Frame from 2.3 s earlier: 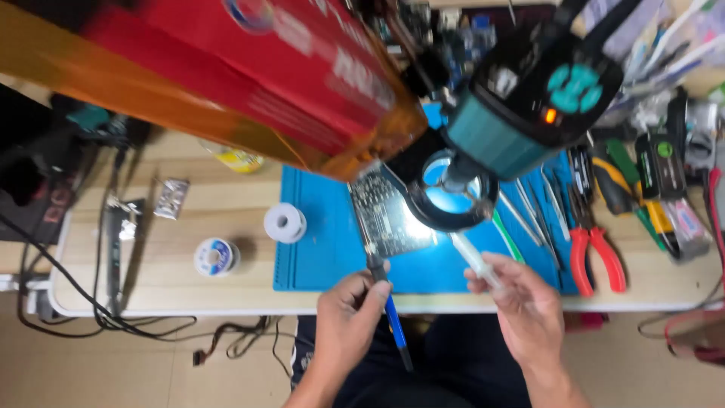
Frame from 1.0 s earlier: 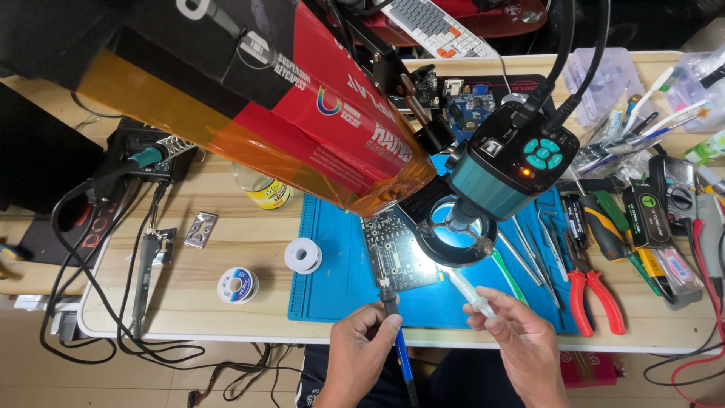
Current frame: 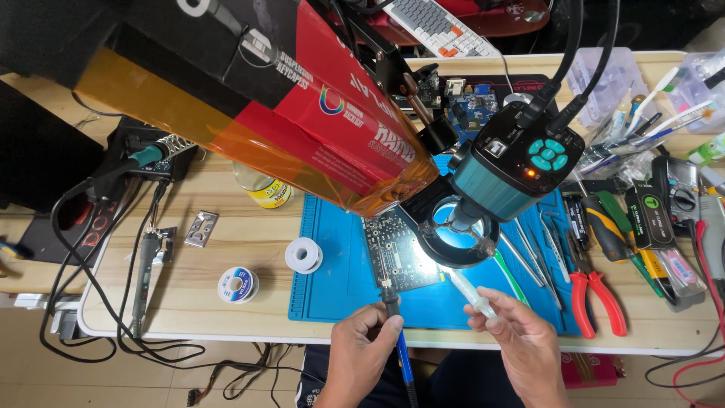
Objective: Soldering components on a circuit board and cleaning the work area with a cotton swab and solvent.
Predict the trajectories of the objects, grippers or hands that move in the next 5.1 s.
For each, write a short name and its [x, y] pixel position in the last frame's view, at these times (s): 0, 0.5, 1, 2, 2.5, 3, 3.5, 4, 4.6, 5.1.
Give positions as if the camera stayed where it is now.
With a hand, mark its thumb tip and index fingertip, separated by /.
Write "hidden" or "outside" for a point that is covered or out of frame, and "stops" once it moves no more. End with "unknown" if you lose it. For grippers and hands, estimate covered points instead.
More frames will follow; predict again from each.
white flux syringe: [472, 292] [472, 293] [472, 294] [475, 293] [473, 292] [474, 293] [473, 293] [473, 294] [474, 293] [534, 251]
right hand: [490, 317]/[481, 290] [489, 316]/[481, 289] [489, 317]/[481, 290] [496, 317]/[486, 289] [491, 315]/[483, 288] [493, 315]/[485, 288] [493, 314]/[484, 287] [491, 315]/[484, 289] [491, 315]/[484, 288] [524, 296]/[539, 263]

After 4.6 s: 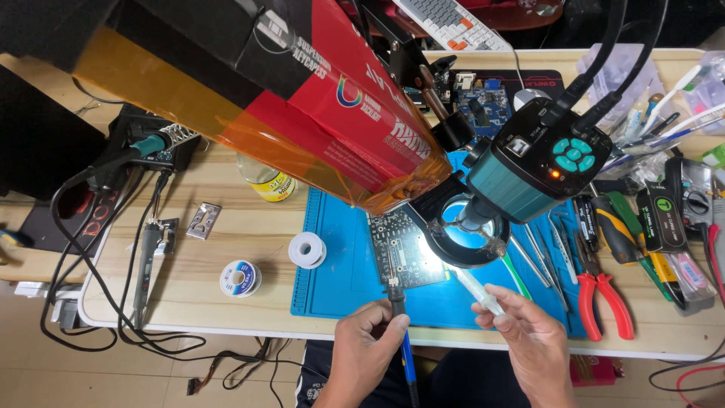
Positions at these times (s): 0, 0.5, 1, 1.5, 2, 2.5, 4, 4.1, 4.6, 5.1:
blue-handled soldering iron: [401, 325] [400, 327] [421, 353] [486, 378] [521, 367] [510, 329] [479, 273] [477, 268] [463, 246] [458, 242]
white flux syringe: [480, 292] [543, 250] [570, 226] [566, 219] stops
black square circuit board: [408, 249] [408, 249] [408, 249] [408, 249] [408, 249] [410, 241] [410, 236] stops
left hand: [405, 318]/[385, 340] [404, 320]/[385, 343] [425, 347]/[402, 369] [489, 391]/[485, 397] [408, 313]/[406, 310] [425, 255]/[422, 259] [427, 267]/[421, 265] [425, 268]/[421, 268] [418, 267]/[419, 269] [416, 270]/[419, 269]
right hand: [498, 314]/[490, 287] [531, 296]/[548, 263] [564, 259]/[582, 233] outside/[499, 399] [518, 392]/[509, 376] [487, 351]/[498, 336] [459, 270]/[475, 262] [465, 265]/[476, 264] [474, 260]/[468, 264] [473, 260]/[468, 264]

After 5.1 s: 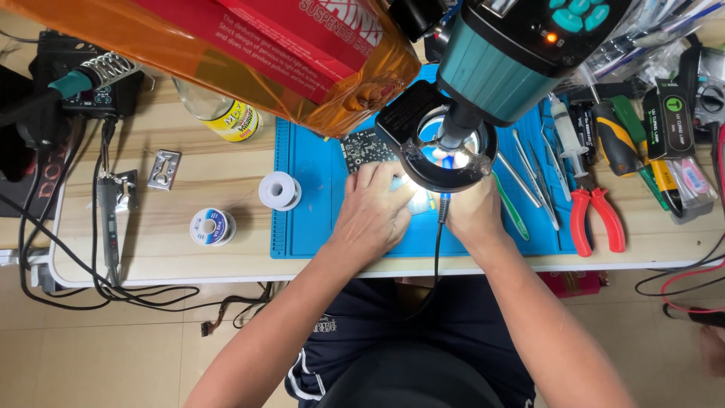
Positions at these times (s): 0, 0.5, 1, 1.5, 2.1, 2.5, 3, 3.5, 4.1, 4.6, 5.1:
blue-handled soldering iron: [447, 172] [453, 176] [446, 176] [447, 175] [450, 175] [453, 178] [450, 177] [454, 177] [445, 184] [449, 180] [489, 188]
left hand: [400, 206]/[403, 205] [399, 202]/[402, 204] [400, 199]/[400, 202] [396, 203]/[402, 202] [399, 199]/[398, 204] [409, 185]/[401, 191] [411, 177]/[402, 190] [411, 177]/[403, 191] [409, 178]/[403, 190] [408, 179]/[402, 188] [404, 172]/[396, 180]
right hand: [464, 190]/[458, 196] [477, 219]/[472, 223] [481, 227]/[477, 230] [481, 228]/[477, 230] [481, 225]/[480, 227] [484, 230]/[483, 232] [484, 231]/[485, 232] [482, 232]/[483, 232] [485, 231]/[487, 231] [452, 166]/[455, 169] [479, 182]/[477, 170]

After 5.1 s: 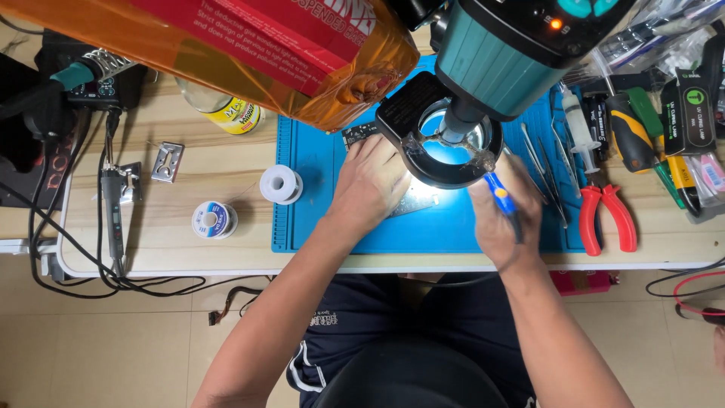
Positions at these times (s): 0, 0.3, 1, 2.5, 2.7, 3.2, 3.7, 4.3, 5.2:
blue-handled soldering iron: [494, 184] [516, 221] [510, 232] [502, 233] stops
right hand: [483, 178]/[482, 165] [505, 213]/[502, 196] [491, 228]/[494, 210] [484, 232]/[485, 215] stops

